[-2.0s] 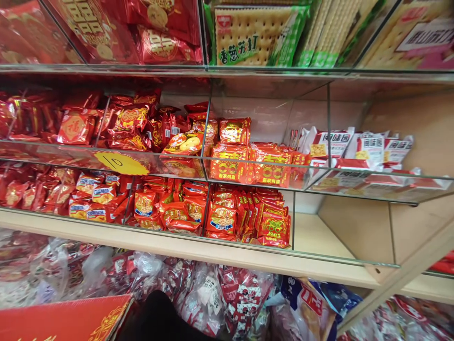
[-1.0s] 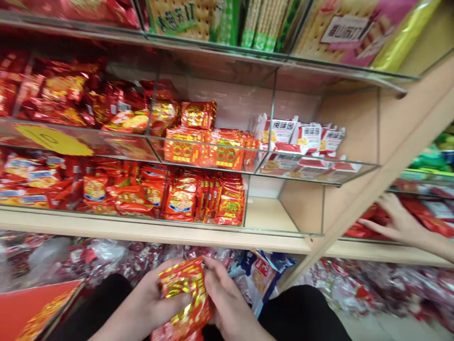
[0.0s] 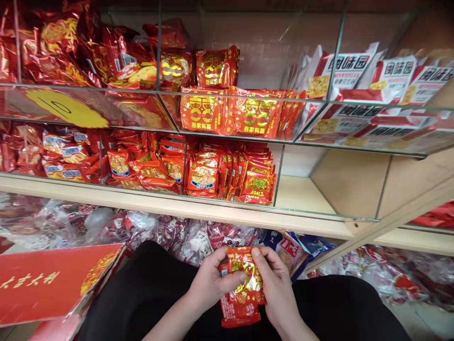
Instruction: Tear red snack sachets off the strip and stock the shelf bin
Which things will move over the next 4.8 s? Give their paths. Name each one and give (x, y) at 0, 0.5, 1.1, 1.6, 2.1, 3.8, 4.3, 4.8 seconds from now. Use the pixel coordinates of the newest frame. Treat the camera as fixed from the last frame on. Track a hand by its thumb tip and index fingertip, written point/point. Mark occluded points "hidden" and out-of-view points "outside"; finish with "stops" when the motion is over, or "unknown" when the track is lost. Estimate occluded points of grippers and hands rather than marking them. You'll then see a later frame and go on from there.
red sachet with gold print: (245, 272) (259, 259) (256, 269) (257, 271) (256, 266) hidden (200, 75) (212, 71)
red sachet with gold print: hidden (261, 305) (245, 300) (246, 310) (255, 317) hidden hidden hidden
red sachet with gold print: (240, 308) (238, 314) (224, 307) (223, 316) (229, 318) hidden hidden (218, 259)
left hand: (246, 274)/(243, 262) (248, 279)/(247, 266) (240, 268)/(239, 274) (244, 284)/(242, 281) (247, 278)/(246, 283) unknown
right hand: (255, 250)/(253, 260) (276, 244)/(272, 252) (261, 254)/(257, 264) (268, 245)/(263, 251) (273, 243)/(267, 247) unknown

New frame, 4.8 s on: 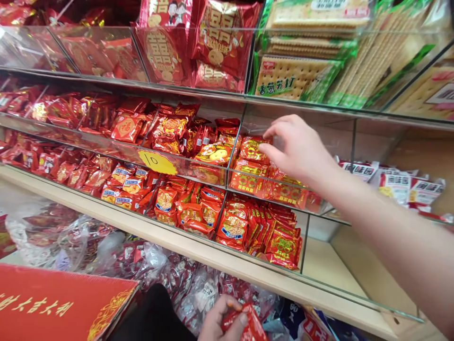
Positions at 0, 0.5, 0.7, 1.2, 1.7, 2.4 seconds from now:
red sachet with gold print: (245, 324) outside outside outside outside outside
left hand: (243, 309)/(238, 308) (260, 326)/(254, 303) (268, 337)/(268, 323) outside (264, 333)/outside outside
right hand: (261, 156)/(262, 151) (281, 328)/(275, 328) (291, 328)/(285, 328) (294, 329)/(289, 339) (298, 328)/outside (309, 320)/(304, 335)

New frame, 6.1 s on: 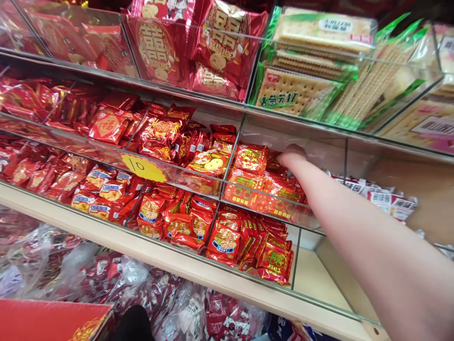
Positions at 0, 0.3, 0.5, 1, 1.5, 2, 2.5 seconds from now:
right hand: (277, 161)/(284, 156) (284, 171)/(286, 170) outside/(260, 331) outside outside outside/(271, 340) outside

